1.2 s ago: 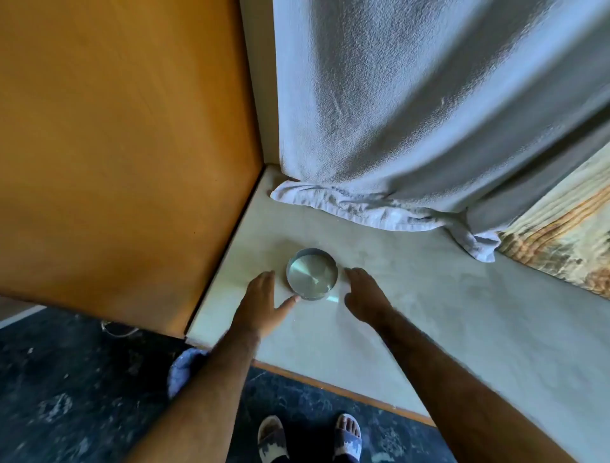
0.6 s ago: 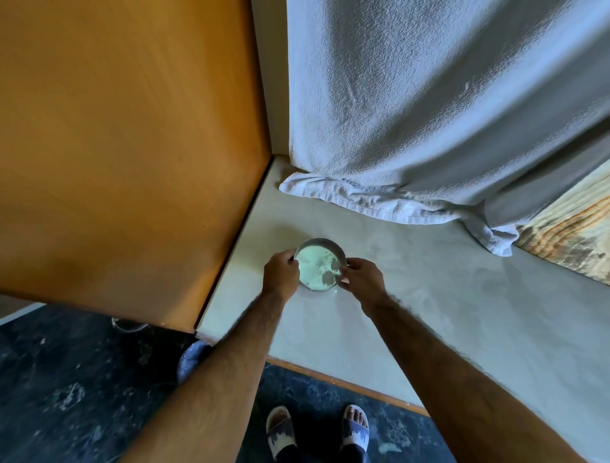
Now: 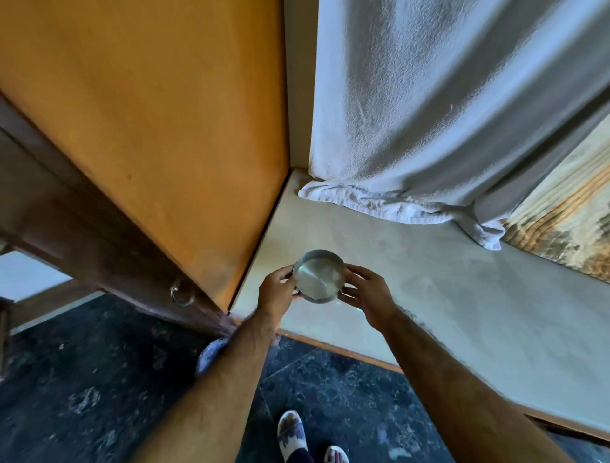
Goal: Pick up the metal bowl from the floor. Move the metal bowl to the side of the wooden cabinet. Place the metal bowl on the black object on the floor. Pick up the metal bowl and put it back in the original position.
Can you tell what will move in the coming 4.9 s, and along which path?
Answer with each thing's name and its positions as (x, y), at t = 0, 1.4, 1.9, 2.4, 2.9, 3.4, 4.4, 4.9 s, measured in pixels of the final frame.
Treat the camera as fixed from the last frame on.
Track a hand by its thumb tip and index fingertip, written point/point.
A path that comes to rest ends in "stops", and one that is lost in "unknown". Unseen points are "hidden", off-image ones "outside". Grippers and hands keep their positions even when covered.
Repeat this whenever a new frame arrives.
round metal bowl: (319, 276) (172, 383) (190, 371) (205, 361) (211, 352) (212, 368) (207, 379) (187, 382)
left hand: (299, 276)/(298, 268) (157, 414)/(158, 395) (179, 389)/(179, 375) (198, 353)/(198, 355) (200, 347)/(198, 357) (198, 359)/(201, 368) (198, 394)/(198, 376) (183, 393)/(168, 374)
right hand: (344, 272)/(341, 268) (197, 373)/(193, 369) (216, 372)/(212, 358) (219, 354)/(224, 354) (228, 347)/(229, 349) (225, 359)/(231, 361) (222, 364)/(223, 369) (209, 374)/(209, 367)

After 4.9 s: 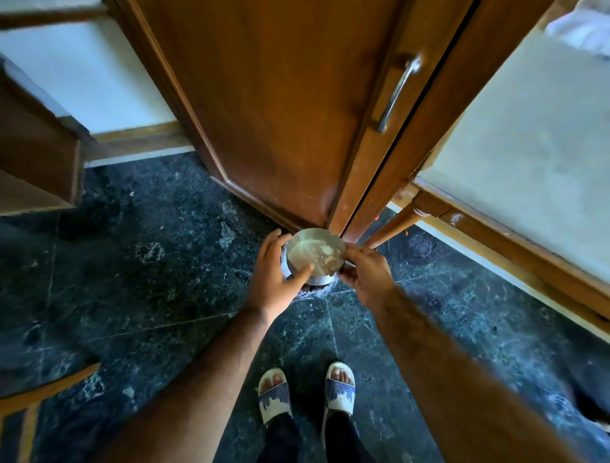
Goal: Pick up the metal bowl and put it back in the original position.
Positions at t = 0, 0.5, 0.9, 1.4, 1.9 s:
round metal bowl: (315, 256) (339, 240) (459, 208) outside outside
left hand: (312, 267)/(292, 239) (302, 240)/(302, 232) (412, 202)/(402, 191) outside outside
right hand: (338, 257)/(335, 249) (374, 254)/(370, 235) (520, 218)/(511, 200) outside outside

